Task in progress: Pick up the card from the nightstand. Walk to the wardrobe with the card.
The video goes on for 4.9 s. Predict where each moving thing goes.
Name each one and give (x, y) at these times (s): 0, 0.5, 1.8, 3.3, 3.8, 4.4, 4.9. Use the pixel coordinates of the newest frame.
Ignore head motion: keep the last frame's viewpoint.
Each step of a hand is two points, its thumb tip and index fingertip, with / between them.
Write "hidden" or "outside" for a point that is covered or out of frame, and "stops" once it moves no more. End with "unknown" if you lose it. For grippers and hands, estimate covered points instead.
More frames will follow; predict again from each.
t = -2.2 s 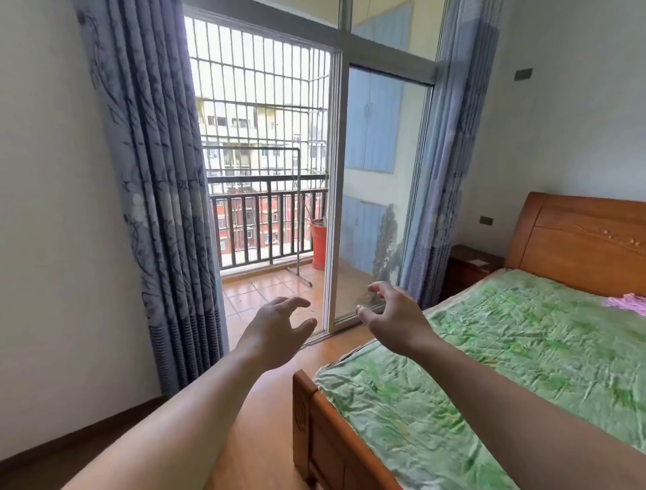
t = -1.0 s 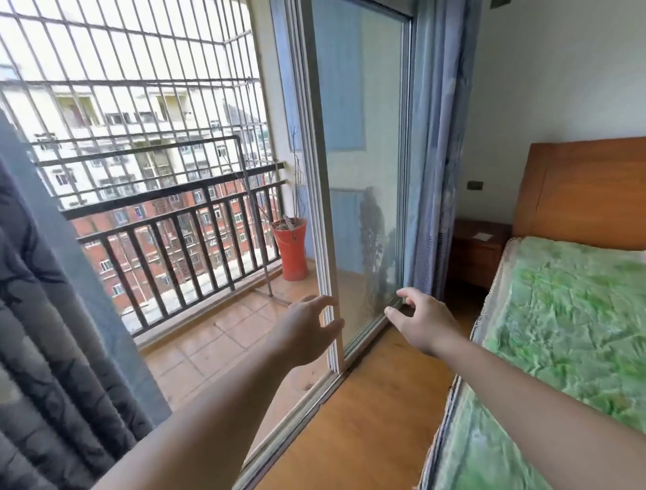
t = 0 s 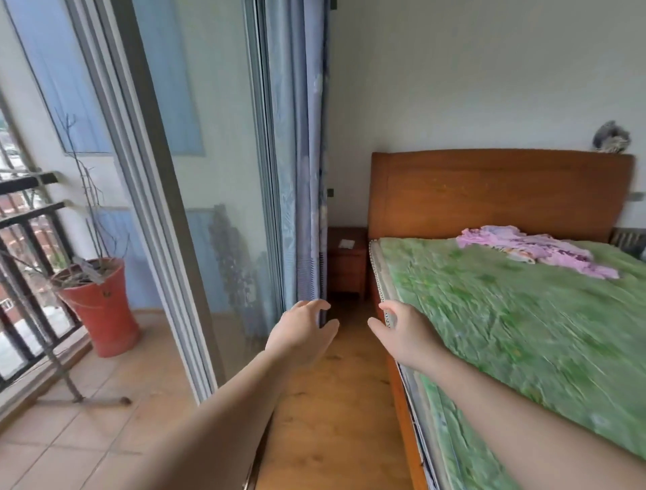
orange card packet with white printed back: (346, 243) (346, 243) (346, 243) (347, 245) (352, 233) (391, 191) (450, 195)
left hand: (336, 317)/(329, 300) (337, 245)/(334, 239) (353, 190)/(352, 188) (345, 237)/(345, 237) (347, 222)/(346, 222) (380, 180)/(382, 179) (438, 182)/(445, 179)
right hand: (370, 315)/(379, 301) (363, 242)/(367, 239) (362, 188)/(365, 187) (347, 249)/(345, 242) (357, 228)/(357, 230) (394, 182)/(394, 184) (454, 186)/(454, 188)

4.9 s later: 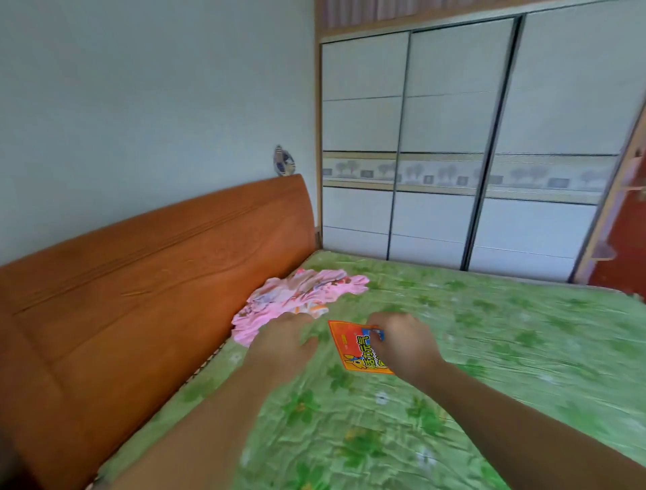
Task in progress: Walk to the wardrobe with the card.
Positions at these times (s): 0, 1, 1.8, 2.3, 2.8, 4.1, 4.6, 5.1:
orange card packet with white printed back: (360, 348) hidden hidden hidden hidden outside outside outside

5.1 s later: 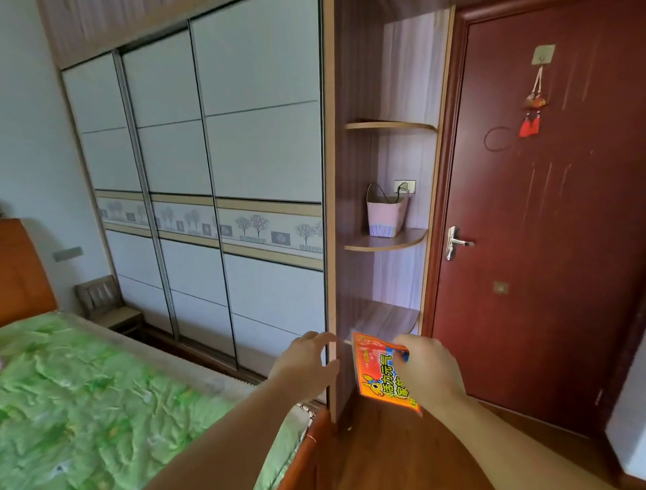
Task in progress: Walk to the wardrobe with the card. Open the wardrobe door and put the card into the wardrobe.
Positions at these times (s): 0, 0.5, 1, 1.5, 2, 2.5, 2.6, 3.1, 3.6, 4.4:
orange card packet with white printed back: (385, 372) (357, 293) (344, 257) (339, 245) (333, 245) (328, 247) (327, 246) (319, 252) (313, 254) (308, 233)
white sliding wardrobe door with tree-pattern band: (268, 202) (268, 202) (268, 202) (270, 208) (270, 207) (268, 207) (265, 206) (253, 205) (245, 205) (248, 207)
left hand: (337, 358)/(337, 334) (328, 283)/(325, 273) (322, 247)/(321, 244) (318, 227)/(319, 233) (325, 225)/(322, 228) (322, 226)/(319, 229) (320, 225)/(317, 228) (306, 224)/(303, 225) (296, 223)/(294, 223) (306, 239)/(311, 229)
right hand: (399, 350)/(398, 359) (361, 280)/(361, 284) (350, 247)/(350, 250) (342, 234)/(342, 237) (335, 234)/(336, 237) (328, 237)/(330, 239) (327, 236)/(328, 238) (319, 242)/(322, 243) (314, 244)/(316, 246) (314, 230)/(312, 230)

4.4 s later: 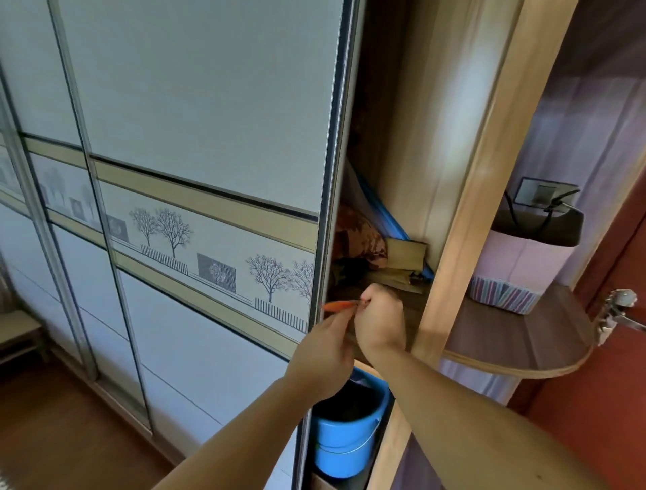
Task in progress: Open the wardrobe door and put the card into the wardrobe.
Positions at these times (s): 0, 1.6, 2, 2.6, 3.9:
orange card packet with white printed back: (344, 305) hidden (380, 323) (380, 323) hidden
white sliding wardrobe door with tree-pattern band: (197, 200) (197, 200) (197, 200) (195, 200) (230, 208)

